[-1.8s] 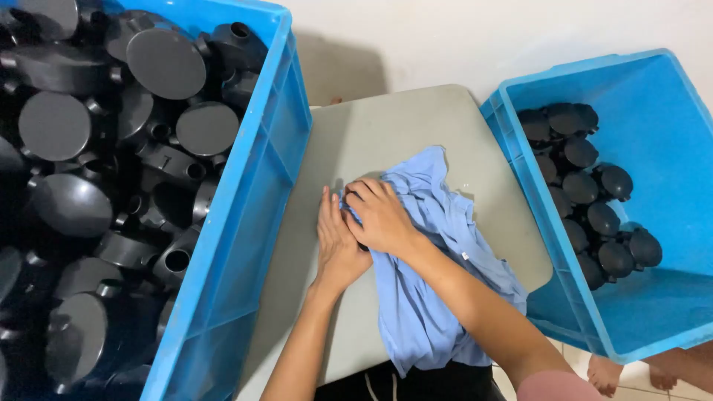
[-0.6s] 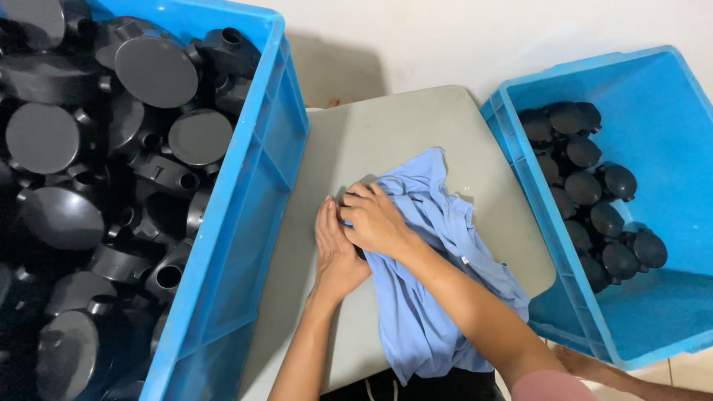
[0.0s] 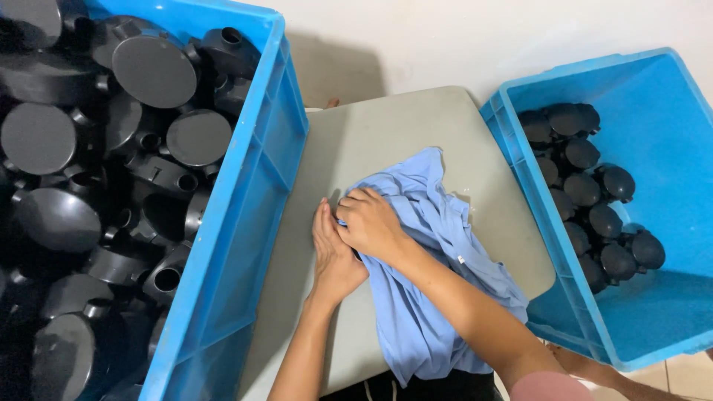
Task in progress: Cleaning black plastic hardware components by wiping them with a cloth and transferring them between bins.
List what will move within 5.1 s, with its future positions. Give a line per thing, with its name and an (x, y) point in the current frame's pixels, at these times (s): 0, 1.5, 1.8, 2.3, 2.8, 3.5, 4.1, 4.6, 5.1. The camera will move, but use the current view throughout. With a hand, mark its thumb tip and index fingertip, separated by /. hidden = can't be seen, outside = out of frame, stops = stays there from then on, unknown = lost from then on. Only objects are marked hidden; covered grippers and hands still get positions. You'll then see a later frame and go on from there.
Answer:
left hand: (351, 259)/(327, 205) (358, 263)/(335, 205) (373, 258)/(341, 203) (379, 261)/(343, 204) (378, 264)/(343, 206) (370, 262)/(339, 206) (363, 257)/(323, 201) (364, 256)/(327, 205) (360, 255)/(331, 203)
right hand: (333, 222)/(344, 223) (353, 198)/(362, 215) (363, 206)/(359, 199) (383, 199)/(383, 211) (388, 202)/(392, 215) (377, 210)/(380, 217) (348, 218)/(348, 197) (346, 217)/(344, 193) (347, 208)/(341, 196)

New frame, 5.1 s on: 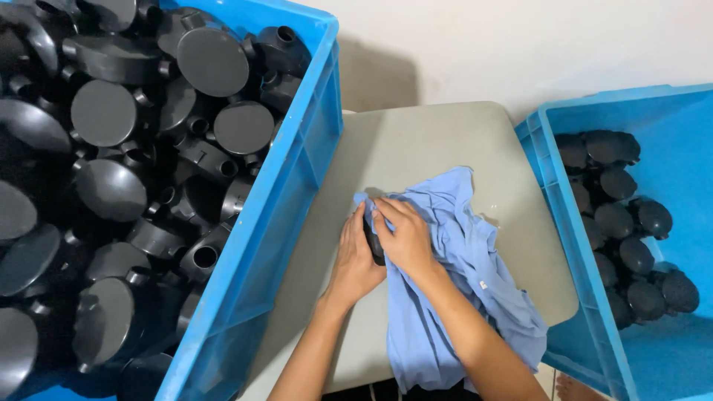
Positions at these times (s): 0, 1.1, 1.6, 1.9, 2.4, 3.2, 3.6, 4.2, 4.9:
light blue cloth: (457, 278) (458, 290) (462, 281) (465, 276) (465, 271) (466, 266) (467, 261) (470, 264) (464, 268)
round black plastic junction box: (375, 237) (370, 236) (374, 231) (373, 228) (371, 225) (367, 222) (369, 217) (360, 212) (360, 223)
left hand: (382, 259)/(360, 204) (389, 261)/(358, 209) (393, 258)/(354, 200) (395, 248)/(355, 196) (380, 250)/(352, 204) (372, 253)/(345, 205) (380, 240)/(348, 202) (380, 231)/(340, 198) (378, 243)/(336, 194)
right hand: (375, 211)/(371, 199) (380, 230)/(386, 208) (405, 200)/(404, 229) (398, 206)/(401, 229) (399, 208)/(403, 230) (399, 208)/(398, 226) (394, 200)/(399, 226) (388, 212)/(393, 208) (384, 226)/(367, 200)

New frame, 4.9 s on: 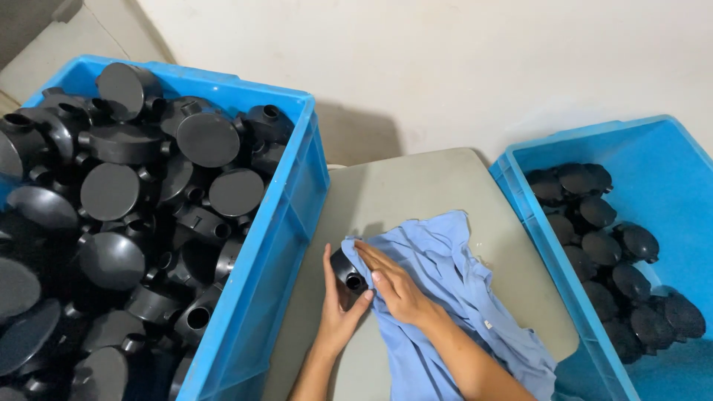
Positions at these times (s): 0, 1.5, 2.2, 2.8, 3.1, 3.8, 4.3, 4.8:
round black plastic junction box: (351, 271) (365, 280) (352, 287) (357, 286) (366, 290) (379, 260) (340, 254) (376, 266)
left hand: (369, 289)/(327, 245) (365, 286)/(352, 257) (368, 285)/(352, 256) (371, 285)/(361, 259) (377, 301)/(365, 265) (387, 293)/(360, 254) (319, 261)/(342, 257) (377, 288)/(365, 256)
right hand: (374, 272)/(356, 248) (392, 255)/(401, 273) (366, 293)/(344, 276) (368, 269)/(360, 252) (374, 260)/(369, 262) (409, 232)/(402, 237) (365, 275)/(363, 259) (397, 234)/(388, 236)

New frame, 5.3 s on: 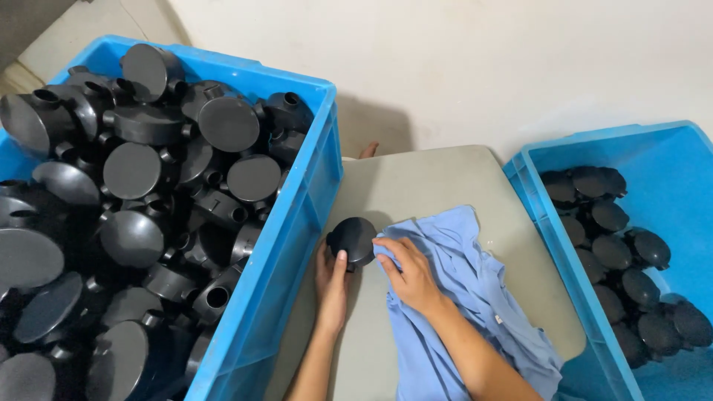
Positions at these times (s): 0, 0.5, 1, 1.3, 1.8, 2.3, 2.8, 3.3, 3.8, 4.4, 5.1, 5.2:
light blue cloth: (465, 303) (469, 301) (467, 302) (471, 300) (470, 301) (471, 300) (469, 301) (472, 301) (467, 306) (468, 311) (459, 320) (458, 321)
round black plastic junction box: (353, 242) (377, 255) (358, 245) (381, 258) (356, 244) (383, 262) (355, 244) (384, 261) (352, 249) (370, 251) (362, 241) (357, 247)
left hand: (341, 254)/(332, 237) (382, 281)/(351, 258) (359, 263)/(329, 245) (385, 285)/(356, 265) (352, 263)/(333, 241) (383, 288)/(357, 256) (352, 260)/(331, 236) (387, 287)/(362, 265) (343, 255)/(337, 233) (363, 273)/(331, 236) (357, 252)/(351, 233) (358, 255)/(343, 232)
right hand: (382, 255)/(376, 241) (398, 236)/(391, 231) (390, 247)/(386, 234) (400, 234)/(393, 237) (390, 255)/(382, 239) (403, 236)/(399, 236) (386, 255)/(384, 236) (404, 236)/(396, 237) (379, 263)/(375, 241) (398, 257)/(391, 235) (388, 256)/(393, 229) (386, 256)/(388, 231)

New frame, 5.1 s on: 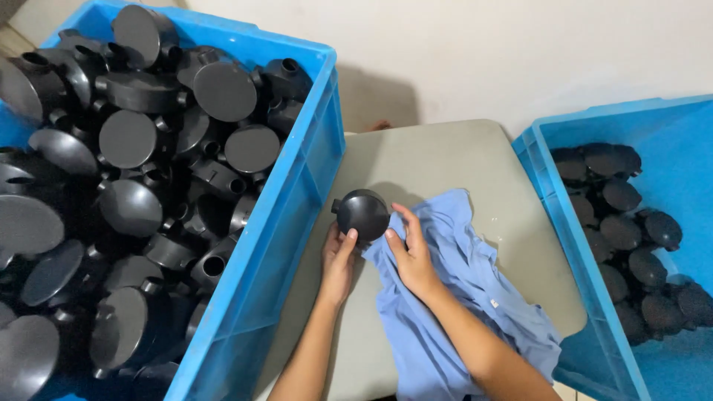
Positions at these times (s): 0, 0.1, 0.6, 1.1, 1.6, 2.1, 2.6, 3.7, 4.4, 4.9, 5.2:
round black plastic junction box: (363, 215) (358, 221) (349, 227) (344, 231) (361, 238) (377, 242) (365, 244) (360, 244) (367, 249) (369, 242) (366, 240)
left hand: (357, 226)/(351, 206) (358, 229)/(344, 206) (357, 225)/(346, 218) (350, 235)/(347, 217) (358, 238)/(360, 222) (378, 246)/(372, 215) (380, 241)/(374, 240) (372, 241)/(367, 232) (384, 251)/(364, 219) (393, 254)/(367, 230) (388, 250)/(357, 221)
right hand: (388, 230)/(394, 203) (387, 230)/(389, 205) (442, 212)/(452, 195) (364, 244)/(359, 212) (371, 247)/(375, 221) (406, 225)/(410, 247) (384, 227)/(388, 223) (377, 242)/(386, 216) (388, 245)/(372, 221) (396, 252)/(394, 205) (412, 238)/(398, 197)

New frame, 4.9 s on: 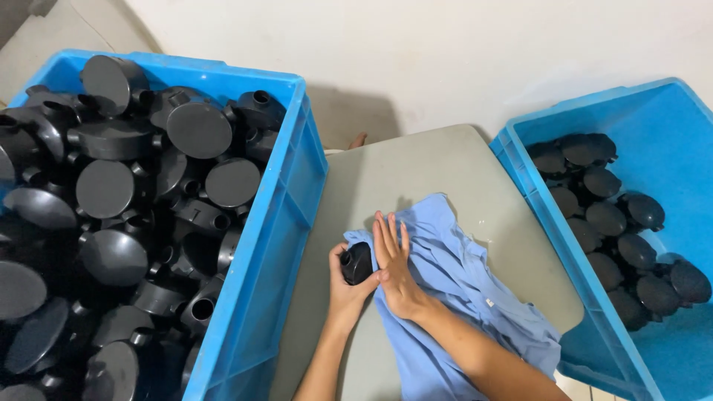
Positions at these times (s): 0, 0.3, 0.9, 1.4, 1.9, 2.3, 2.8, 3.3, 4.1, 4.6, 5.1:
light blue cloth: (451, 299) (450, 298) (450, 298) (425, 307) (409, 258) (400, 249) (402, 252) (406, 273) (404, 260) (401, 254) (405, 265)
round black plastic junction box: (356, 263) (354, 261) (351, 265) (330, 236) (360, 187) (363, 204) (361, 203) (373, 207) (365, 184) (357, 194) (364, 202)
left hand: (382, 272)/(354, 250) (376, 268)/(343, 242) (367, 270)/(342, 244) (345, 238)/(312, 213) (377, 189)/(349, 183) (362, 201)/(344, 188) (381, 203)/(360, 188) (394, 214)/(377, 188) (357, 191)/(335, 170) (364, 206)/(344, 188) (363, 214)/(347, 196)
right hand: (382, 272)/(376, 225) (396, 257)/(378, 215) (377, 250)/(372, 233) (373, 250)/(367, 208) (383, 170)/(387, 154) (383, 185)/(387, 162) (390, 181)/(393, 198) (395, 186)/(408, 209) (401, 184)/(405, 196) (389, 182)/(390, 169) (399, 177)/(392, 193)

